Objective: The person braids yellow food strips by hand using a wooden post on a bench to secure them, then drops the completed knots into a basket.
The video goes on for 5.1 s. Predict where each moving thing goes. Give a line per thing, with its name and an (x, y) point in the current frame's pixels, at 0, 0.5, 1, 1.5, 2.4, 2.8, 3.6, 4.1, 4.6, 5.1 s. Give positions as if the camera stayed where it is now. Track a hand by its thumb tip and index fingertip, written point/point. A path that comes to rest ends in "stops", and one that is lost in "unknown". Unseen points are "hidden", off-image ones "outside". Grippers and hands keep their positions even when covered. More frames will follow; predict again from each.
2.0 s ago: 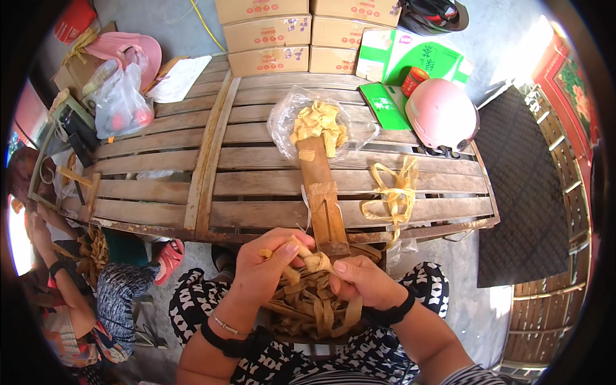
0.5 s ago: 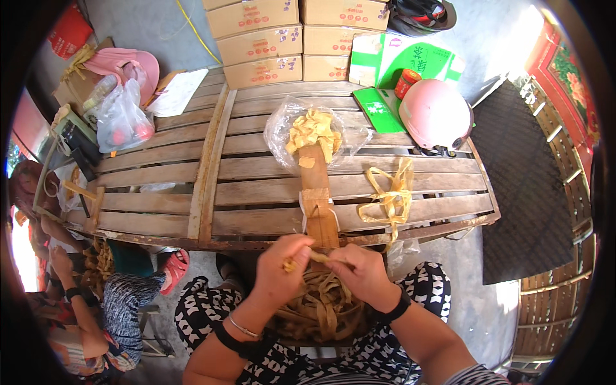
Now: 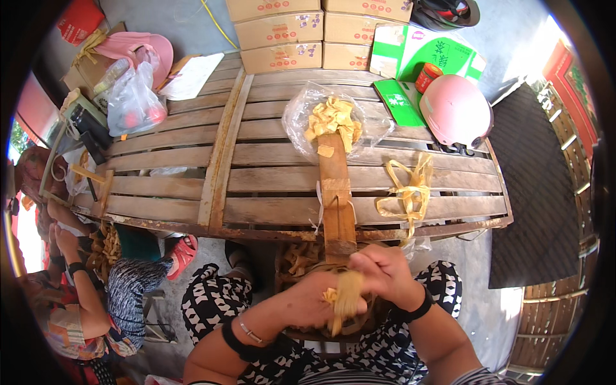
long yellow food strip: (348, 291) (334, 262) (340, 279) (334, 266) (333, 292) (336, 274) (326, 273) (329, 270) (342, 227) (357, 309)
bunch of yellow food knots: (330, 295) (325, 282) (297, 280) (294, 256) (313, 282) (322, 293) (284, 266) (295, 254) (291, 230) (338, 311)
left hand: (366, 315)/(380, 295) (343, 273)/(347, 249) (333, 272)/(336, 270) (329, 265)/(330, 260) (342, 277)/(346, 279) (339, 286)/(350, 260) (322, 263)/(323, 263) (326, 264)/(325, 256) (313, 228)/(312, 231) (360, 319)/(361, 320)
right hand: (356, 267)/(357, 273) (355, 256)/(349, 257) (348, 276)/(347, 292) (345, 268)/(347, 283) (337, 282)/(342, 280) (337, 277)/(332, 284) (344, 271)/(338, 288) (340, 267)/(339, 283) (348, 231)/(361, 228) (341, 283)/(348, 280)

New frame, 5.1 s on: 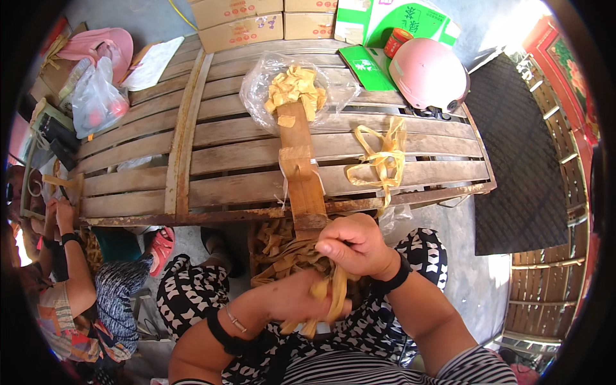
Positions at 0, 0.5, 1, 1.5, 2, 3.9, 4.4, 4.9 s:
long yellow food strip: (338, 287) (309, 259) (307, 262) (295, 241) (307, 246) (302, 236) (309, 252) (308, 245)
bunch of yellow food knots: (320, 290) (302, 280) (270, 259) (235, 234) (271, 234) hidden hidden (271, 242)
left hand: (343, 297)/(345, 297) (325, 266)/(327, 246) (302, 262)/(309, 251) (272, 224)/(280, 227) (302, 243)/(302, 237) (315, 241)/(309, 228) (301, 246)/(304, 245) (302, 240)/(295, 235)
right hand: (317, 260)/(325, 257) (312, 258)/(309, 261) (313, 258)/(316, 257) (327, 242)/(326, 275) (317, 248)/(324, 271) (322, 235)/(316, 235) (317, 244)/(314, 266) (316, 244)/(317, 258)

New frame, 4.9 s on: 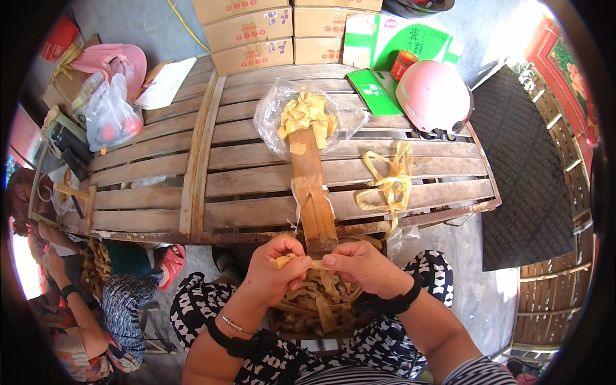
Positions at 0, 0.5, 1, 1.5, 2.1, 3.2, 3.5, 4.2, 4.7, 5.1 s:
long yellow food strip: (318, 265) (326, 221) (340, 306) (316, 273) (310, 271) (310, 238) (312, 318) (281, 263) (308, 261) (308, 254)
bunch of yellow food knots: (282, 262) (269, 231) (320, 309) (312, 292) (259, 264) (274, 250) (274, 260) (274, 285) (288, 278) (255, 251)
left hand: (312, 260)/(306, 255) (291, 226)/(291, 227) (353, 321)/(360, 322) (336, 281)/(336, 259) (306, 258)/(307, 259) (298, 237)/(299, 238) (321, 305)/(324, 303) (296, 270)/(299, 254) (310, 271)/(314, 264) (291, 245)/(296, 245)
right hand: (325, 264)/(327, 278) (339, 226)/(348, 221) (342, 272)/(337, 275) (325, 268)/(322, 273) (333, 267)/(330, 294) (320, 254)/(323, 246) (310, 287)/(305, 282) (301, 259)/(295, 267) (317, 273)/(320, 280) (336, 258)/(333, 285)

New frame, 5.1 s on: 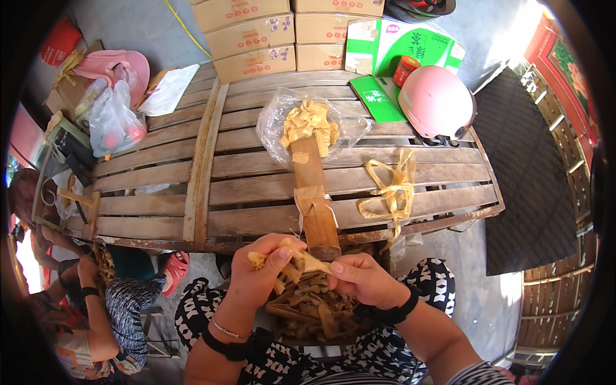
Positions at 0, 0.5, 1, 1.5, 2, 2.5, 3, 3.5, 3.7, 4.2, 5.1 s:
long yellow food strip: (310, 263) (324, 243) (340, 253) (380, 291) (319, 263) (312, 278) (317, 267) (328, 234) (325, 242) (339, 310) (326, 269)
bunch of yellow food knots: (257, 259) (279, 246) (317, 244) (355, 332) (313, 282) (258, 269) (277, 256) (290, 252) hidden hidden hidden
left hand: (293, 253)/(298, 254) (310, 246)/(307, 244) (337, 231)/(335, 238) (390, 308)/(399, 299) (333, 274)/(330, 256) (300, 270)/(305, 264) (313, 259)/(311, 257) (317, 262)/(315, 254) (333, 287)/(328, 268) (354, 323)/(363, 316) (326, 267)/(330, 259)
right hand: (337, 266)/(335, 293) (340, 244)/(346, 248) (346, 253)/(356, 254) (374, 259)/(372, 261) (341, 264)/(332, 266) (331, 272)/(328, 293) (334, 262)/(336, 274) (339, 237)/(347, 236) (335, 249)/(344, 248) (334, 279)/(341, 281) (341, 262)/(340, 264)

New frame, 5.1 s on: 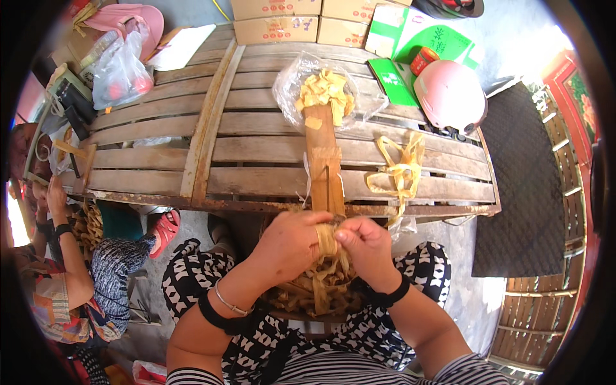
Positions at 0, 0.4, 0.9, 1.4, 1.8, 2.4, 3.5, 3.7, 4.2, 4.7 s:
long yellow food strip: (326, 240) (325, 240) (314, 236) (320, 229) (331, 201) (315, 261) (320, 246) (321, 266) (313, 233) (322, 235)
left hand: (326, 238)/(331, 230) (328, 249)/(329, 245) (301, 218)/(304, 219) (312, 221)/(308, 219) (300, 199)/(297, 200) (340, 273)/(349, 268) (317, 249)/(326, 237) (315, 249)/(327, 240) (302, 218)/(311, 219) (318, 230)/(317, 225)
right hand: (342, 233)/(340, 236) (331, 249)/(331, 255) (340, 238)/(328, 270) (337, 229)/(338, 238) (338, 208)/(348, 208) (332, 245)/(330, 245) (327, 248)/(324, 247) (330, 239)/(320, 250) (346, 240)/(344, 264) (339, 228)/(341, 252)

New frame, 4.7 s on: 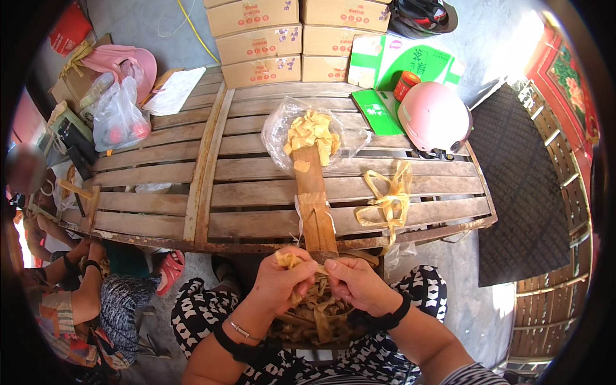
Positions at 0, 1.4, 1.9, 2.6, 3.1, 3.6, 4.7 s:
long wide yellow food strip: hidden hidden (335, 274) (417, 279) (488, 291) (511, 324) (551, 266)
left hand: (316, 265)/(314, 260) (312, 279)/(313, 275) (313, 271)/(322, 256) (305, 273)/(316, 258) (373, 294)/(382, 270) (325, 277)/(328, 267) (360, 354)/(372, 340)
right hand: (335, 261)/(340, 283) (353, 249)/(347, 240) (341, 303)/(337, 299) (489, 269)/(455, 275) unknown

